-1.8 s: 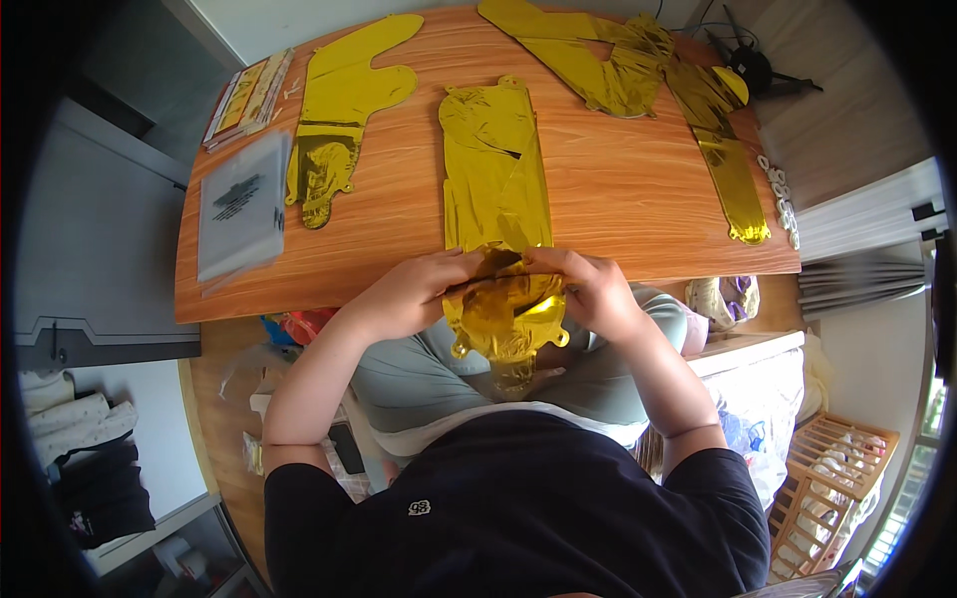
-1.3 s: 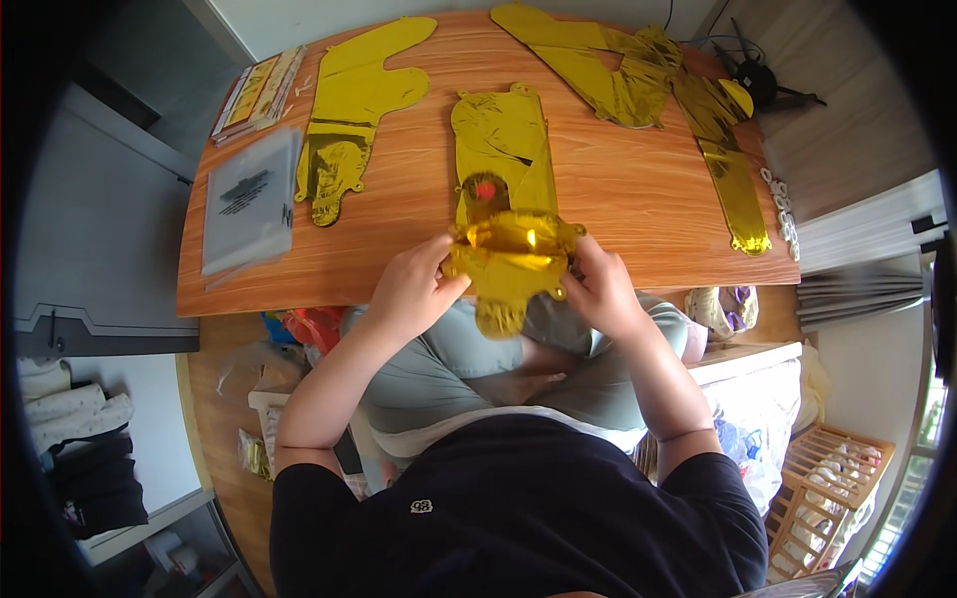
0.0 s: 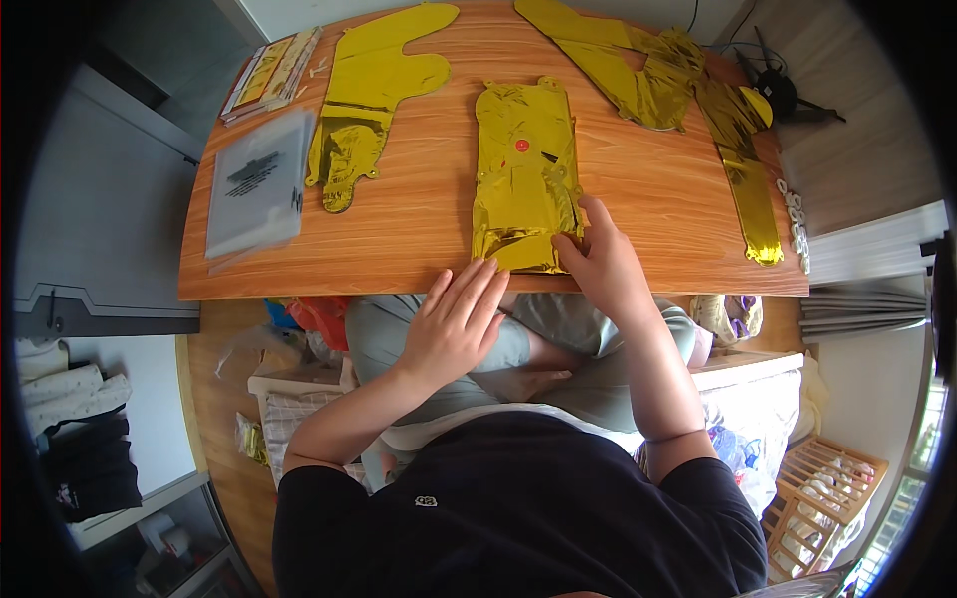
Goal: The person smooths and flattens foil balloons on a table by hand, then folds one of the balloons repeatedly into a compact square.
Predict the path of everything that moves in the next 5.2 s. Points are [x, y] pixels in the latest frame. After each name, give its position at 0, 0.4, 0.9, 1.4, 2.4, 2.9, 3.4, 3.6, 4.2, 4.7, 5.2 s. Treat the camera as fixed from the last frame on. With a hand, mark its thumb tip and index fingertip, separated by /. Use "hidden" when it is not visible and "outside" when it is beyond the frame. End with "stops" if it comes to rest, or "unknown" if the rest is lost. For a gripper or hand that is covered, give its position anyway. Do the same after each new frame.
left hand: [495, 316]/[503, 275] [506, 314]/[514, 277] [507, 306]/[519, 272] [509, 303]/[519, 272] [513, 296]/[533, 268] [516, 299]/[534, 267] [507, 297]/[531, 264] [505, 299]/[531, 265] [515, 312]/[531, 268] [513, 317]/[531, 269] [515, 323]/[530, 268]
right hand: [558, 239]/[578, 200] [570, 245]/[595, 195] [576, 272]/[606, 222] [584, 275]/[595, 249] [580, 283]/[577, 267] [507, 240]/[479, 230] [509, 239]/[489, 231] [515, 241]/[495, 232] [505, 233]/[490, 218] [508, 221]/[496, 204] [508, 222]/[502, 205]

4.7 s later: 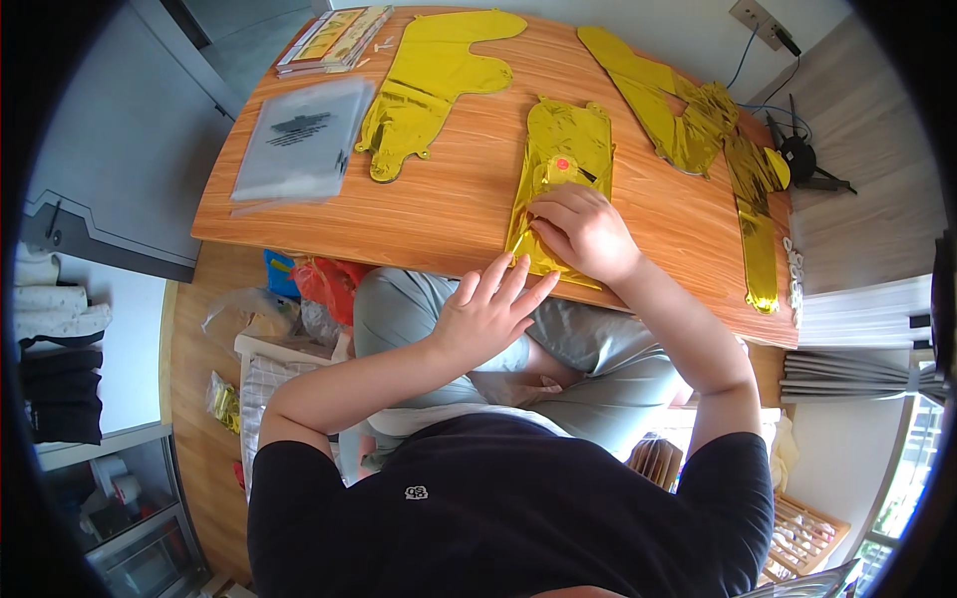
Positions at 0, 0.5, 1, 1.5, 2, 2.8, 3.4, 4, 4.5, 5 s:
gold foil balloon: [564, 182] [563, 182] [565, 186] [565, 185] [563, 192] [551, 226] [545, 236] [541, 239] stops
left hand: [525, 319]/[555, 275] [527, 325]/[554, 273] [489, 275]/[504, 240] [492, 293]/[512, 253] [496, 298]/[526, 253] [482, 287]/[508, 279] [483, 294]/[506, 284] [477, 292]/[503, 291] [486, 300]/[507, 296] [493, 295]/[507, 288]
right hand: [540, 227]/[534, 209] [540, 228]/[538, 210] [531, 237]/[534, 210] [531, 237]/[534, 209] [548, 193]/[536, 193] [602, 309]/[593, 270] [582, 311]/[575, 290] stops

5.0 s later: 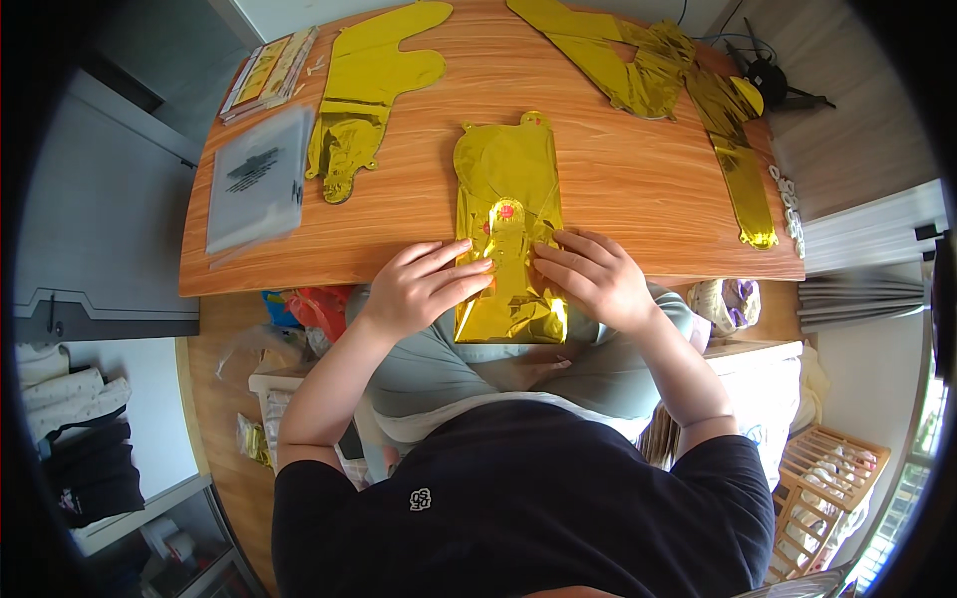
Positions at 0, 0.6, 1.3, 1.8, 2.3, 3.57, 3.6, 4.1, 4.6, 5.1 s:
gold foil balloon: [510, 227] [512, 197] [509, 189] [509, 191] [508, 191] [508, 191] stops
left hand: [470, 289]/[482, 278] [471, 246]/[465, 218] [474, 217]/[443, 171] [475, 232]/[439, 159] [489, 273]/[486, 226] [522, 301]/[506, 246] [522, 300]/[507, 246] [502, 311]/[493, 257] [472, 270]/[475, 229] [473, 247]/[466, 173]
right hand: [561, 283]/[544, 262] [565, 244]/[571, 197] [545, 232]/[576, 165] [545, 231]/[581, 160] [542, 231]/[578, 160] [561, 229]/[556, 178] [552, 224]/[539, 177] [484, 249]/[470, 183] [484, 266]/[468, 183] [483, 268]/[479, 160]

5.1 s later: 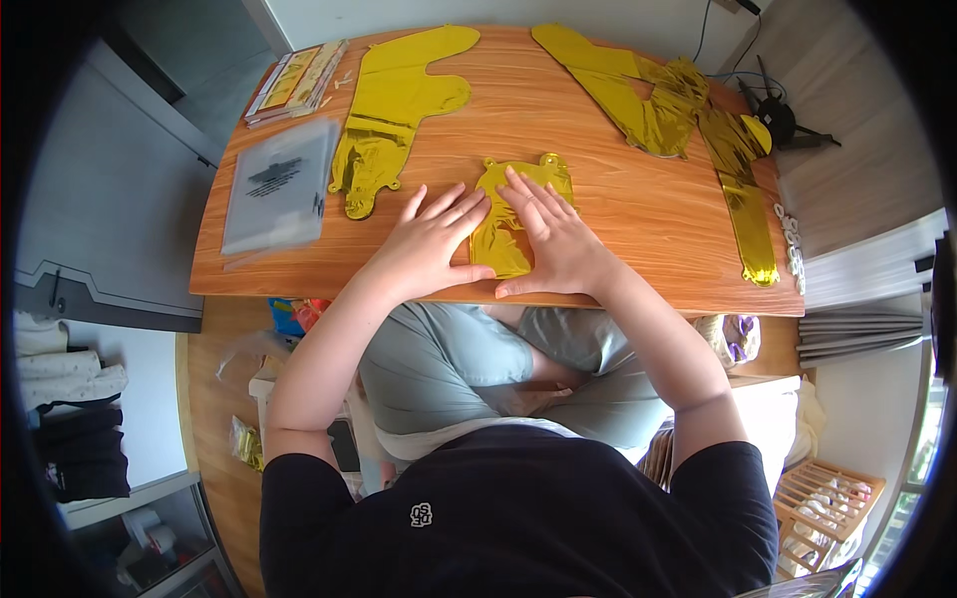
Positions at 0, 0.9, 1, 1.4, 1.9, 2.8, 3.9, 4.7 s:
left hand: [487, 272]/[485, 200] [481, 274]/[485, 195] [478, 273]/[485, 194] [482, 209]/[481, 173] [532, 212]/[525, 160] [538, 233]/[527, 171] unknown
right hand: [496, 293]/[499, 189] [581, 308]/[577, 285] [582, 312]/[578, 285] [578, 301]/[581, 274] [557, 302]/[559, 273] [553, 303]/[550, 269] [537, 269]/[555, 191] [532, 303]/[542, 230]

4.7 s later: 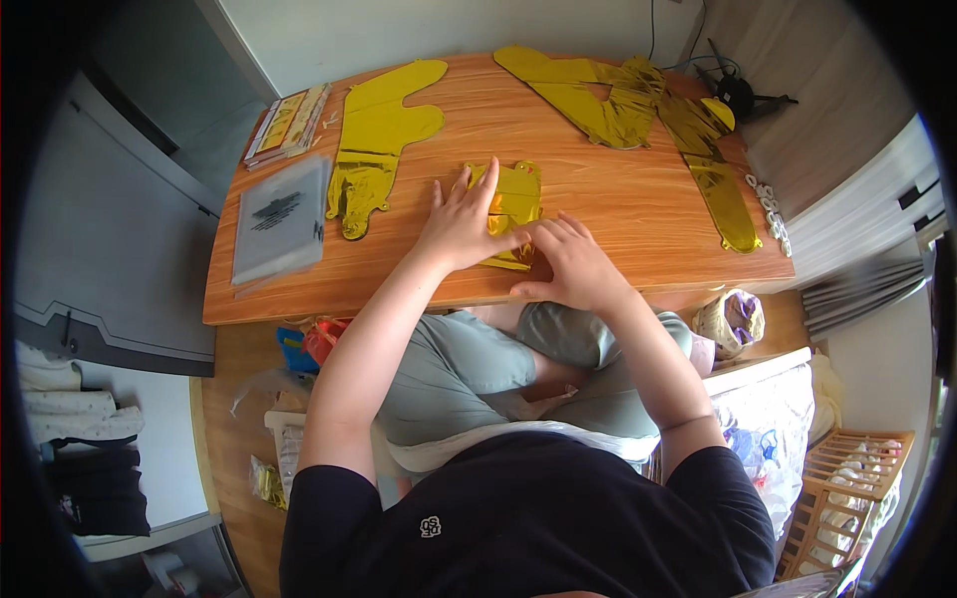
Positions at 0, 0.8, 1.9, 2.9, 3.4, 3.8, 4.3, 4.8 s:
gold foil balloon: [502, 215] [545, 259] [541, 257] [541, 256] [543, 254] [542, 254] [539, 255] [531, 249]
left hand: [527, 238]/[492, 160] [504, 277]/[488, 209] [539, 239]/[546, 191] [547, 246]/[547, 192] [549, 248]/[548, 196] unknown
right hand: [519, 298]/[519, 229] [594, 224]/[616, 164] [555, 202]/[565, 172] [575, 214]/[562, 202] [576, 222]/[561, 208] [573, 221]/[562, 206] [577, 232]/[560, 214] [571, 235]/[558, 219]

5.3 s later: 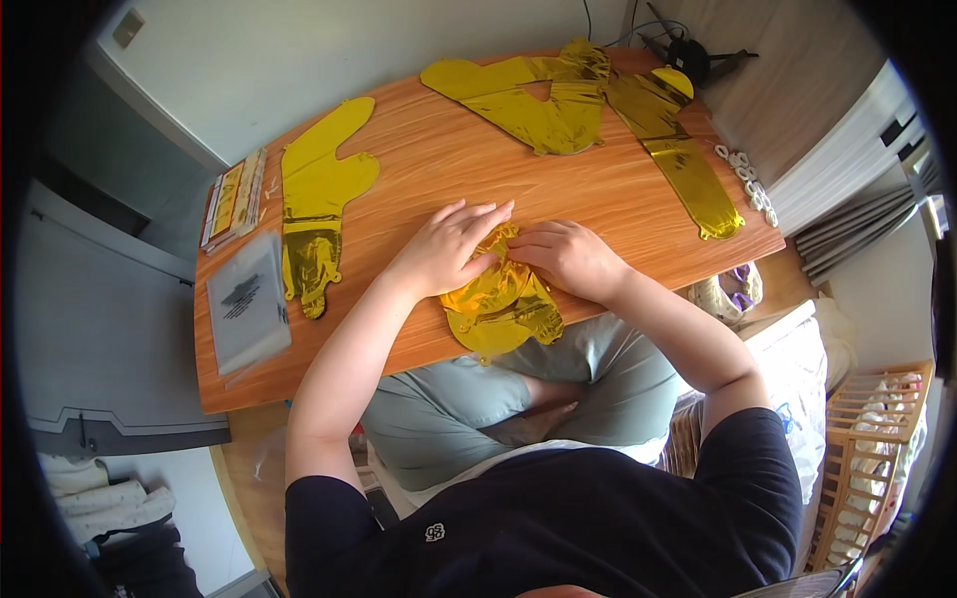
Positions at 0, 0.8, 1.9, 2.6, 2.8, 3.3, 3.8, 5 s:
gold foil balloon: [499, 293] [505, 296] [497, 289] [493, 274] [492, 270] [488, 275] [488, 285] [480, 306]
left hand: [495, 256]/[513, 206] [506, 277]/[519, 221] [506, 296]/[517, 215] [486, 297]/[490, 243] [477, 297]/[488, 244] [467, 284]/[481, 232] [491, 344]/[478, 263] [475, 293]/[492, 250]
right hand: [537, 267]/[515, 253] [550, 281]/[534, 269] [545, 280]/[537, 270] [532, 269]/[532, 260] [517, 258]/[519, 248] [509, 257]/[507, 250] [528, 277]/[520, 265] [510, 310]/[497, 269]

